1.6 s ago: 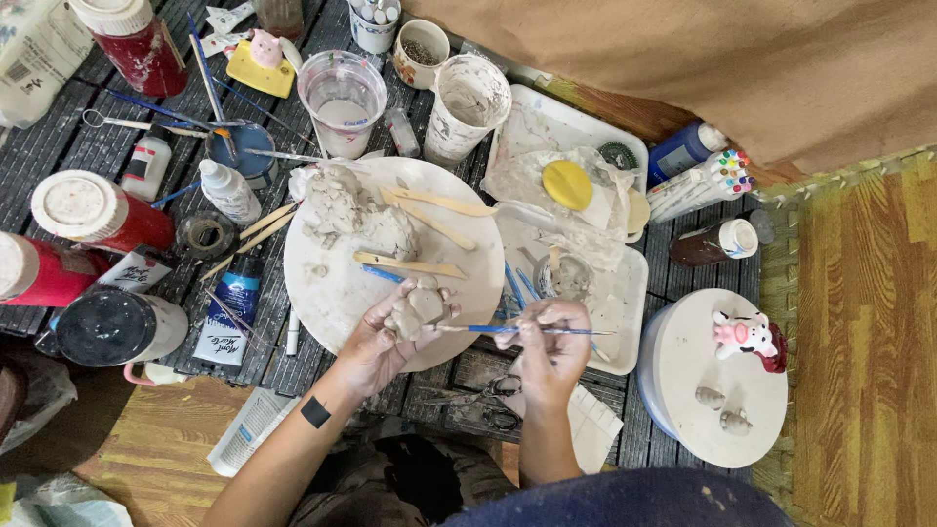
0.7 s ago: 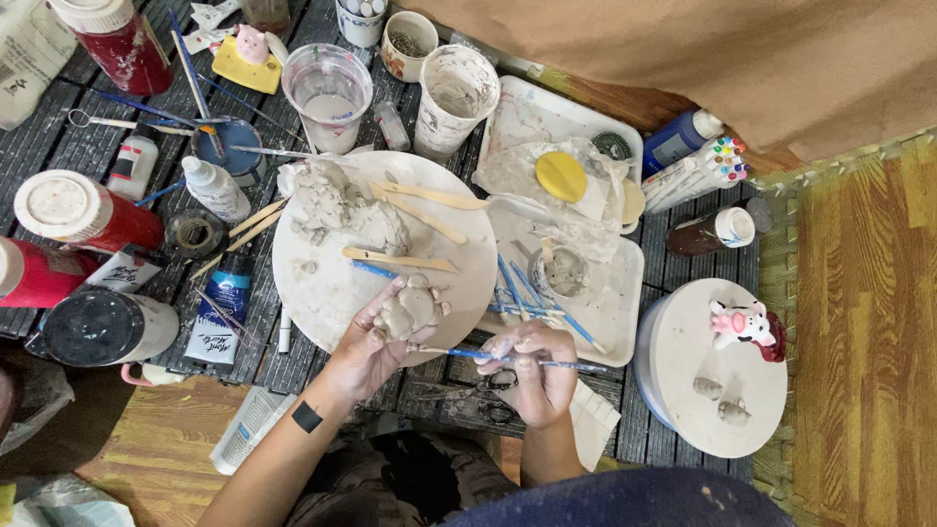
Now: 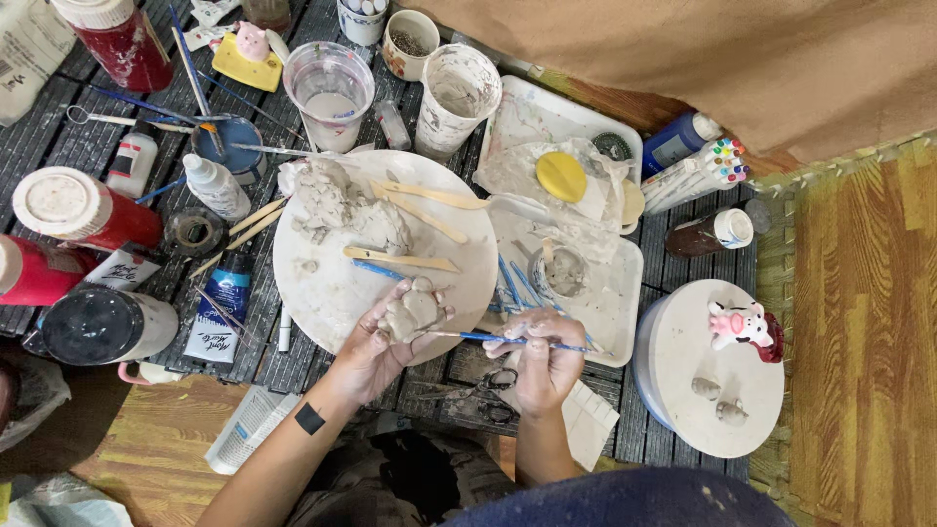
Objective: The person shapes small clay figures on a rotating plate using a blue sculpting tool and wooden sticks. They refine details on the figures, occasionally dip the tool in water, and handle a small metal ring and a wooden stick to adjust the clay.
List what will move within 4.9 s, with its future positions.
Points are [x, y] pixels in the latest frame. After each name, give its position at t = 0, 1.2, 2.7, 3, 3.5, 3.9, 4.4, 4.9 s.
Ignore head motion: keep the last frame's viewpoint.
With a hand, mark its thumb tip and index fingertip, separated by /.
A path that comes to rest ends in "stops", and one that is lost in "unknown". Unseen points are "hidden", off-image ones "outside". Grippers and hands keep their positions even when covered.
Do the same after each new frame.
small gray clay figure: [413, 310] [417, 325] [430, 327] [428, 327] [420, 320] [413, 317] [420, 315] [448, 309]
blue-handled sculpting brush: [509, 340] [544, 321] [534, 340] [536, 347] [532, 360] [538, 362] [547, 359] [489, 309]
left hand: [382, 334]/[411, 284] [388, 349]/[417, 300] [408, 357]/[428, 304] [409, 358]/[428, 302] [393, 347]/[426, 296] [385, 338]/[412, 300] [416, 346]/[416, 283] [447, 341]/[450, 269]
right hand: [536, 337]/[535, 327] [563, 313]/[562, 303] [552, 353]/[551, 329] [556, 358]/[551, 336] [554, 364]/[548, 346] [563, 367]/[558, 348] [585, 357]/[572, 348] [481, 313]/[464, 301]

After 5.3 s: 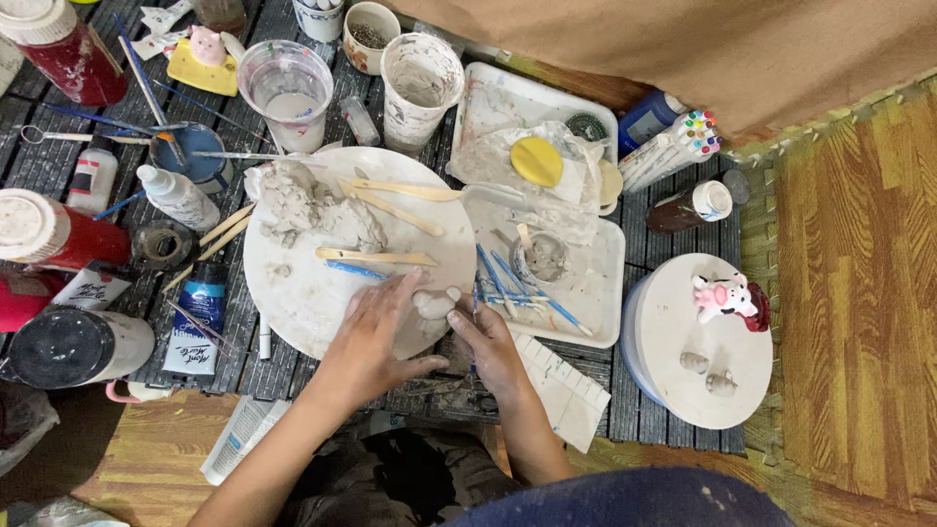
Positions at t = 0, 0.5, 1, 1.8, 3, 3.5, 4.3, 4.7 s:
left hand: [435, 361]/[415, 272] [432, 351]/[421, 287] [436, 360]/[428, 299] [443, 352]/[430, 291] [435, 350]/[428, 287] [442, 358]/[428, 284] [423, 349]/[428, 290] [423, 349]/[415, 297]

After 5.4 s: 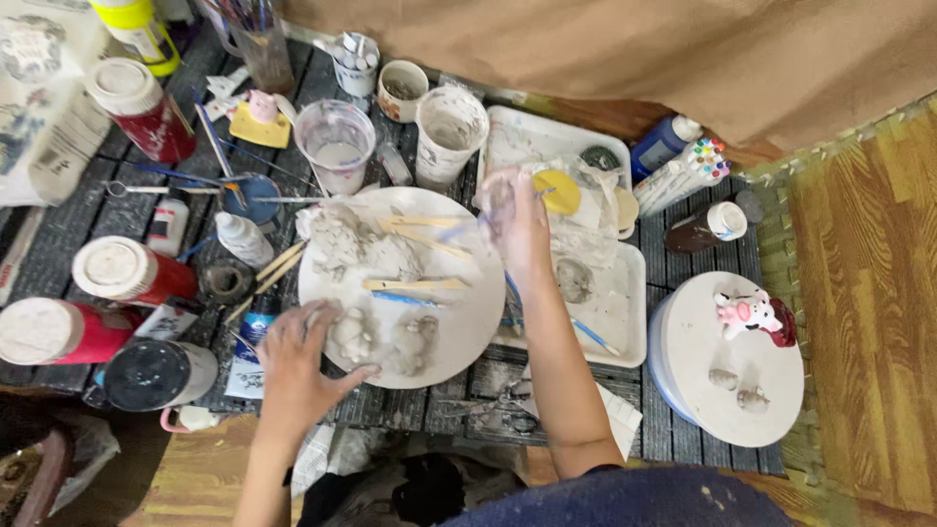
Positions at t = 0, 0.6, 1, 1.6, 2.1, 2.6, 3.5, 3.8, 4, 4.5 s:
small metal ring pin: hidden hidden hidden [507, 100] [497, 148] [482, 221] [489, 217] [439, 283] [413, 282] [447, 306]
left hand: [375, 371]/[336, 312] [363, 348]/[340, 312] [341, 322]/[339, 300] [342, 314]/[343, 290] [472, 234]/[469, 192] [479, 251]/[458, 215] [455, 257]/[426, 209] [429, 290]/[410, 240] [408, 292]/[385, 244] [439, 320]/[409, 265]
right hand: [530, 168]/[496, 184] [497, 70]/[497, 65] [458, 120]/[454, 125] [503, 103]/[503, 97] [512, 180]/[507, 175] [497, 228]/[496, 219] [507, 214]/[503, 209] [513, 130]/[518, 124] [491, 119]/[486, 109] [466, 292]/[464, 285]

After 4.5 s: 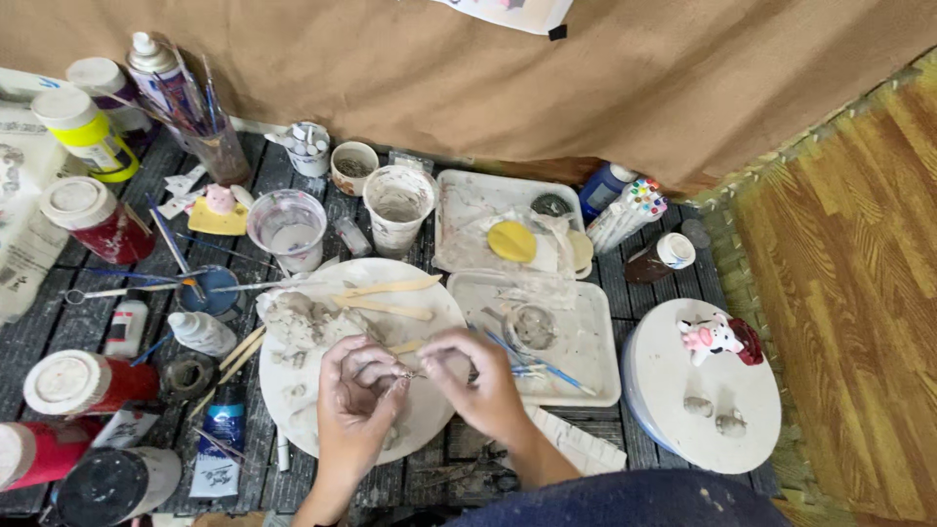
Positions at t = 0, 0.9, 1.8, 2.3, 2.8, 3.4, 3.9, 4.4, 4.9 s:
small metal ring pin: [407, 372] [440, 388] [458, 407] [449, 403] [456, 401] [461, 410] [464, 418] stops
left hand: [402, 387]/[366, 335] [439, 404]/[401, 351] [454, 415]/[426, 420] [440, 413]/[410, 405] [451, 415]/[413, 422] [448, 417]/[416, 415] [452, 429]/[420, 423] [453, 425]/[420, 429] [458, 424]/[427, 432]
right hand: [425, 356]/[422, 350] [449, 394]/[454, 386] [459, 414]/[459, 401] [457, 409]/[461, 397] [464, 408]/[469, 397] [466, 409]/[472, 401] [469, 418]/[477, 411] [469, 410]/[472, 404] [470, 418]/[478, 412]

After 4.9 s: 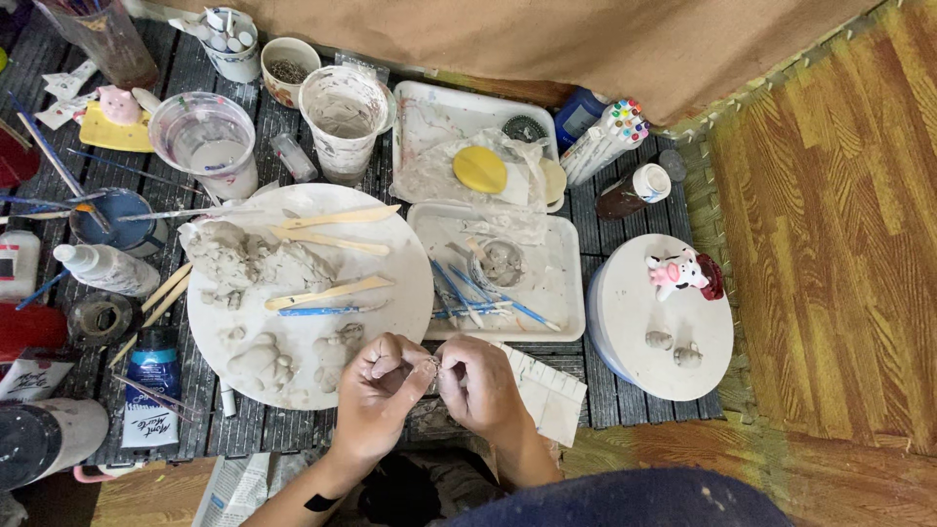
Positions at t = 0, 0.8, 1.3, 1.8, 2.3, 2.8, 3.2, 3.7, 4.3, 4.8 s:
small metal ring pin: [436, 360] [337, 376] [291, 452] outside [201, 503] [392, 445] [445, 465] [448, 478] stops
metal tweezers: [152, 392] [152, 392] [152, 392] [152, 392] [171, 413] [454, 443] [512, 461] [510, 470] [520, 476] [516, 464]
left hand: [426, 370]/[393, 380] [324, 378]/[297, 402] [279, 457]/[257, 486] outside [185, 510]/outside [379, 449]/[354, 467] [433, 464]/[406, 470] [440, 476]/[411, 481] [447, 480]/[409, 496] [445, 478]/[406, 494]
right hand: [438, 364]/[447, 358] [545, 365]/[549, 353] [445, 409]/[451, 392] [267, 468]/[262, 447] [219, 432]/[214, 418] [440, 440]/[442, 433] [466, 460]/[482, 450] [460, 475]/[483, 465] [469, 472]/[485, 473] [469, 472]/[487, 464]

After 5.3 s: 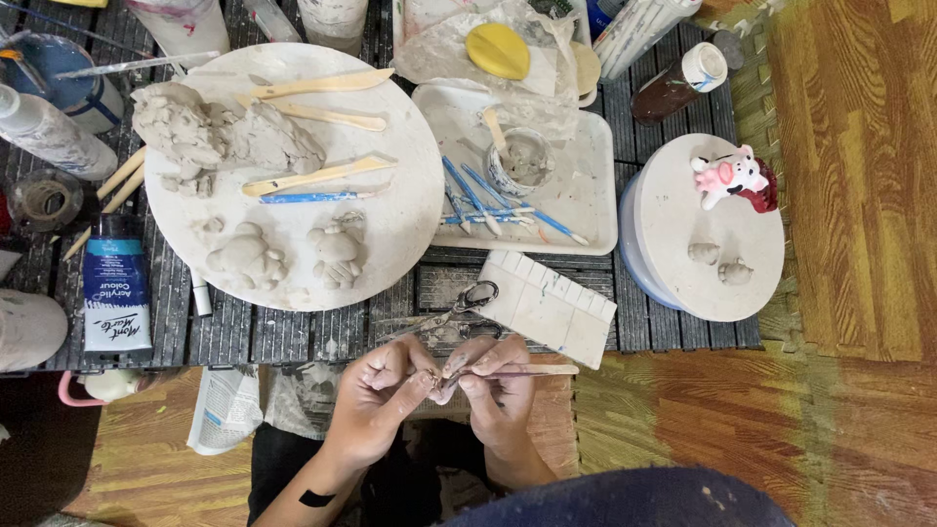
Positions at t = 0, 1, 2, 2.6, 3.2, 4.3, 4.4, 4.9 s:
small metal ring pin: [433, 378] [339, 346] [251, 324] [254, 374] [269, 387] [51, 305] [73, 293] [95, 315]
metal tweezers: [512, 370] [570, 299] [481, 238] hidden hidden [95, 398] [94, 392] [60, 335]
left hand: [428, 378]/[385, 393] [329, 351]/[299, 377] [252, 328]/[230, 340] [255, 370]/[216, 409] [270, 381]/[226, 422] [47, 317]/[39, 363] [61, 303]/[48, 349] [85, 322]/[76, 364]
right hand: [465, 374]/[480, 367] [529, 302]/[540, 291] [502, 263]/[513, 247] [270, 349]/[271, 337] [262, 338]/[265, 334] [196, 383]/[195, 370] [189, 374]/[194, 365] [172, 337]/[169, 327]

